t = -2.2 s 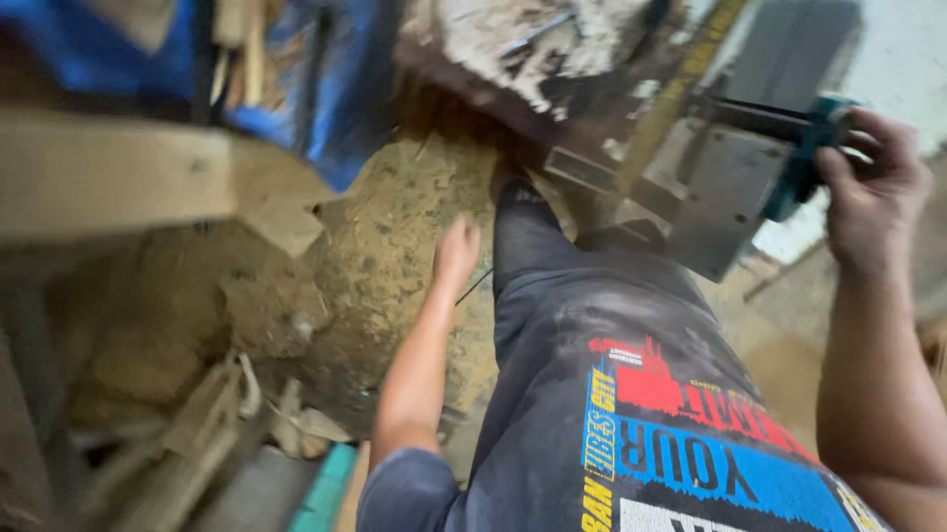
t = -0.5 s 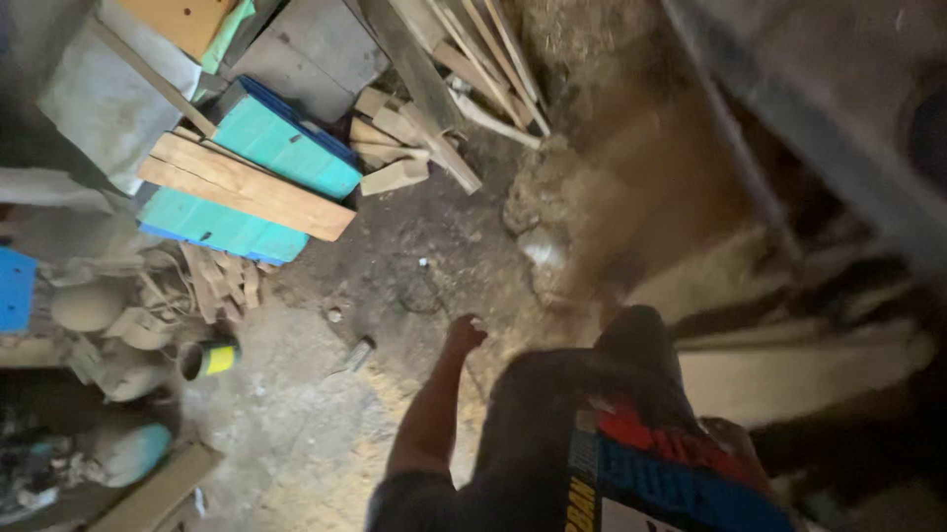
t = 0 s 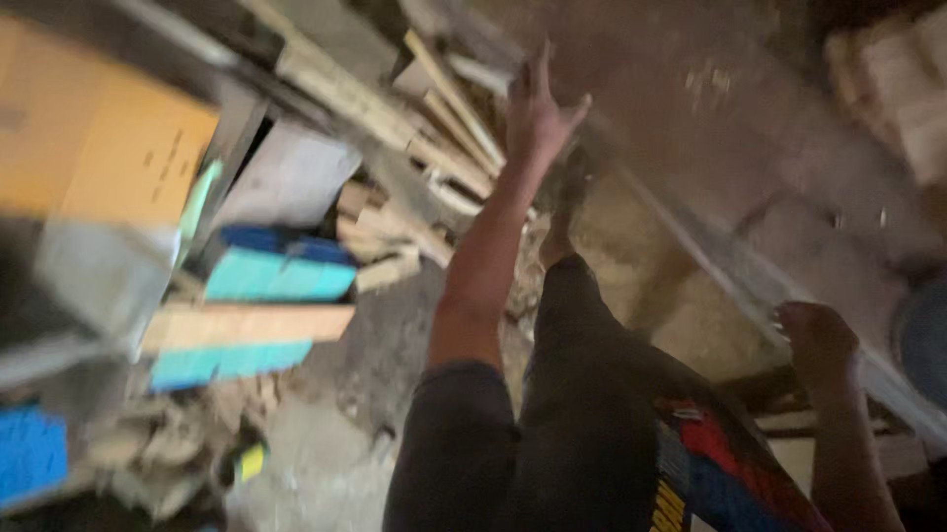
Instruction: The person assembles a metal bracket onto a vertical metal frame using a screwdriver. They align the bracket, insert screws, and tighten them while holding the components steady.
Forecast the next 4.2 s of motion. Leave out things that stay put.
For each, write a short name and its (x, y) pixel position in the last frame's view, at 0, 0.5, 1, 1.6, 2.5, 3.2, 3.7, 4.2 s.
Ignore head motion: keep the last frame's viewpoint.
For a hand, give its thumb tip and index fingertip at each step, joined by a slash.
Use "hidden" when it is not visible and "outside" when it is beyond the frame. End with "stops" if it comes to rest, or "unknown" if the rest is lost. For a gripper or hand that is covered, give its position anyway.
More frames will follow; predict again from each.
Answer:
dark metal clamp plate with four round holes: hidden (598, 102) (629, 99) (594, 141) (587, 300) (619, 393) (730, 397) outside
left hand: (591, 103)/(544, 44) (628, 135)/(573, 74) (621, 104)/(628, 63) (581, 153)/(583, 142) (477, 119)/(476, 108) (814, 145)/(809, 119) outside outside
right hand: (789, 316)/(787, 310) (737, 196)/(725, 187) (678, 140)/(694, 120) (592, 143)/(590, 129) (569, 316)/(578, 306) (630, 370)/(624, 382) (733, 383)/(719, 391) outside

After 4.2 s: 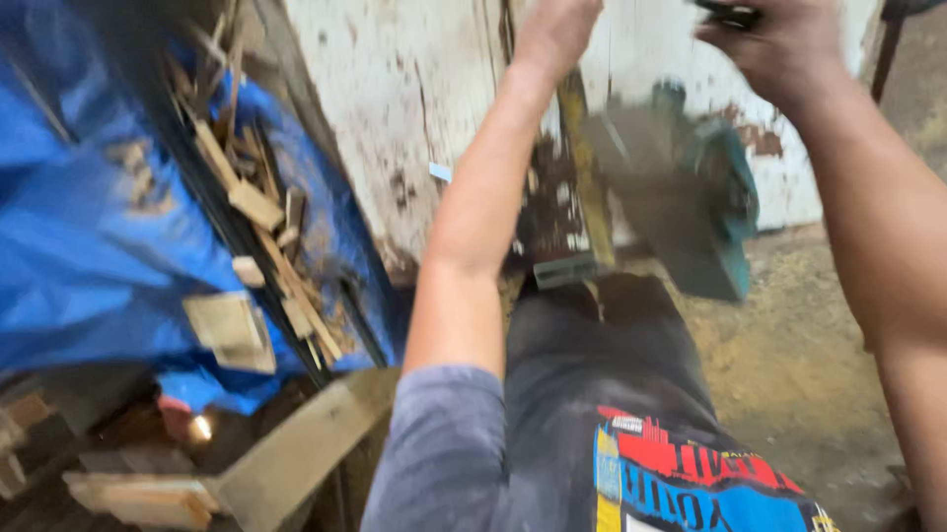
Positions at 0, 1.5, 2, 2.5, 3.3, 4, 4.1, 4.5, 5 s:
teal electric planer with metal sole: (681, 192) (681, 192) (681, 192) (681, 192) (656, 187) (640, 193) (641, 185) (655, 171) (615, 174)
dark metal clamp plate with four round holes: (728, 13) hidden hidden (710, 53) hidden hidden hidden (717, 55) (717, 55)

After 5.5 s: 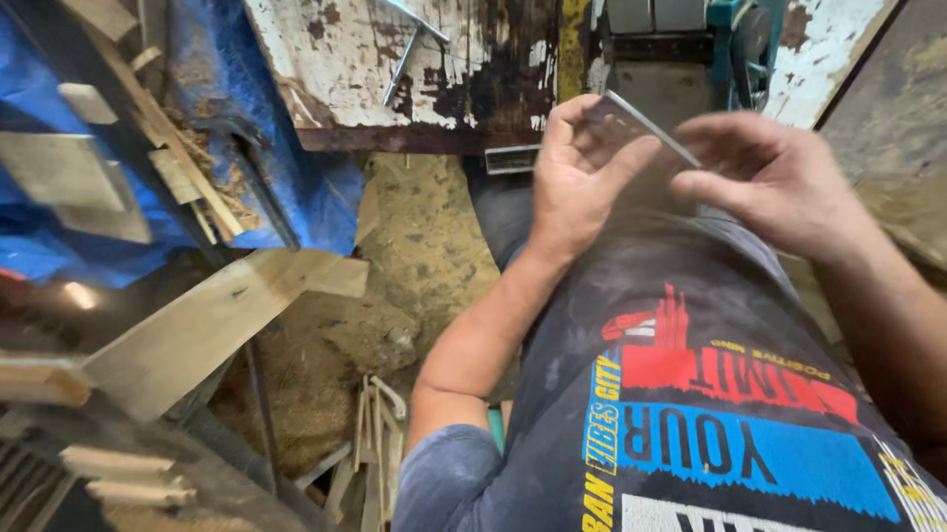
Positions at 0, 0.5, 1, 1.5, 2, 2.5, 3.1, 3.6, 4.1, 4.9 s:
teal electric planer with metal sole: (681, 66) (615, 74) (606, 83) (690, 102) (769, 74) (801, 77) (741, 66) (755, 71) (719, 58) (697, 68)
thin slotted metal blade with shiny edge: (639, 130) (616, 88) (648, 55) (681, 74) (712, 80) (522, 16) (474, 7) (686, 71) (688, 55) (687, 49)
left hand: (650, 149)/(619, 104) (573, 98)/(575, 84) (606, 87)/(609, 70) (624, 105)/(626, 89) (649, 101)/(646, 85) (549, 55)/(554, 36) (511, 32)/(513, 11) (622, 82)/(631, 60) (646, 60)/(642, 40) (632, 48)/(611, 49)
right hand: (691, 171)/(694, 134) (740, 67)/(739, 45) (730, 62)/outside (806, 55)/(779, 84) (807, 73)/(804, 54) (814, 17)/outside (775, 17)/outside (766, 60)/(771, 43) (750, 68)/(761, 45) (755, 56)/(786, 22)

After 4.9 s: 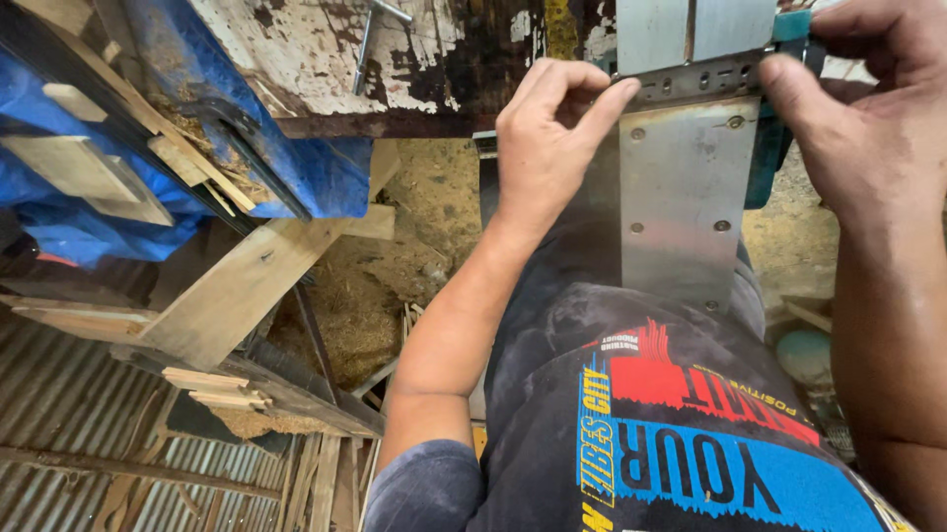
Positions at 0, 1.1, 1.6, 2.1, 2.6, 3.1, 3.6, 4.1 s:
teal electric planer with metal sole: (692, 126) (695, 124) (711, 103) stops
dark metal clamp plate with four round holes: hidden hidden hidden outside outside (925, 14) (836, 151) (819, 120)
left hand: (626, 87)/(603, 86) (630, 92)/(605, 80) (589, 104)/(570, 90) (581, 110)/(571, 101) (572, 116)/(562, 111) (589, 113)/(583, 109) (852, 218)/(837, 99) (763, 180)/(809, 156)

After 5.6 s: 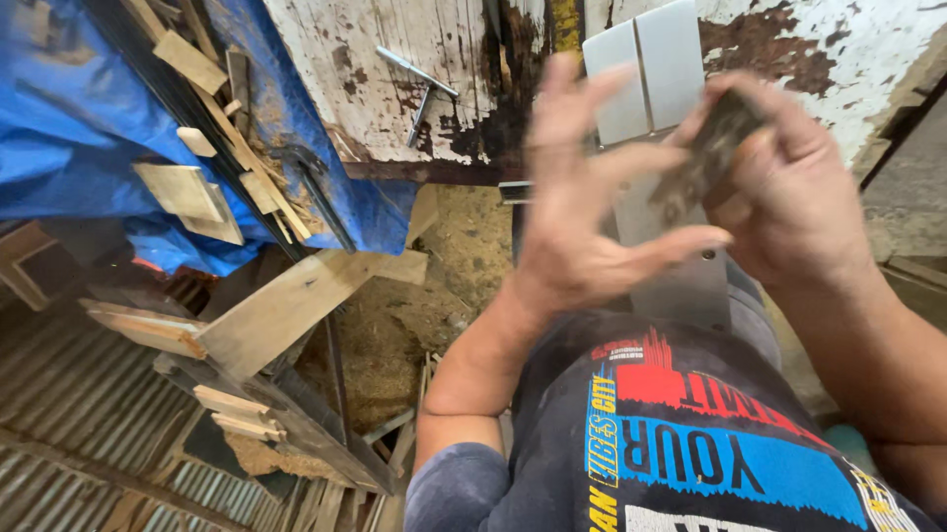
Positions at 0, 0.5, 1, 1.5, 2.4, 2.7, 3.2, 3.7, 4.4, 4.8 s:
teal electric planer with metal sole: (661, 163) (661, 163) (661, 163) (661, 163) (656, 160) (648, 157) stops
dark metal clamp plate with four round holes: (707, 155) (646, 136) (670, 135) (669, 133) (650, 132) (643, 130) stops
left hand: (709, 239)/(671, 142) (593, 160)/(595, 134) (621, 150)/(615, 128) (622, 150)/(616, 136) (593, 154)/(584, 150) (585, 153)/(576, 154) stops
right hand: (779, 132)/(742, 93) (772, 112)/(779, 98) (727, 129)/(736, 122) (742, 147)/(738, 134) (720, 122)/(757, 84) (714, 125)/(753, 85) (701, 124)/(718, 54) (704, 117)/(719, 72) (707, 113)/(723, 60) (710, 115)/(720, 68)

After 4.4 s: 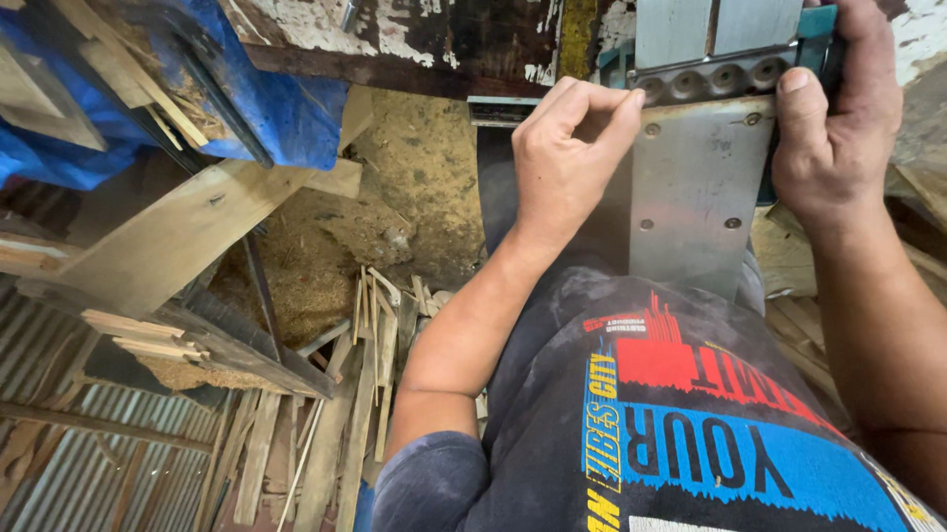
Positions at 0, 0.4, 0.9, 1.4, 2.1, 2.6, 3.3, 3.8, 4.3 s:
left hand: (634, 100)/(623, 105) (635, 94)/(624, 101) (632, 99)/(623, 100) (619, 125)/(620, 80) (605, 123)/(622, 89) (626, 131)/(624, 87) (631, 132)/(622, 83) (629, 134)/(619, 78) (622, 140)/(612, 83)
right hand: (794, 70)/(828, 4) (792, 74)/(817, 15) (792, 72)/(824, 7) (787, 78)/(820, 2) (778, 91)/(816, 9) (781, 97)/(818, 12) (789, 87)/(815, 9) (789, 74)/(813, 25) (772, 72)/(801, 19)

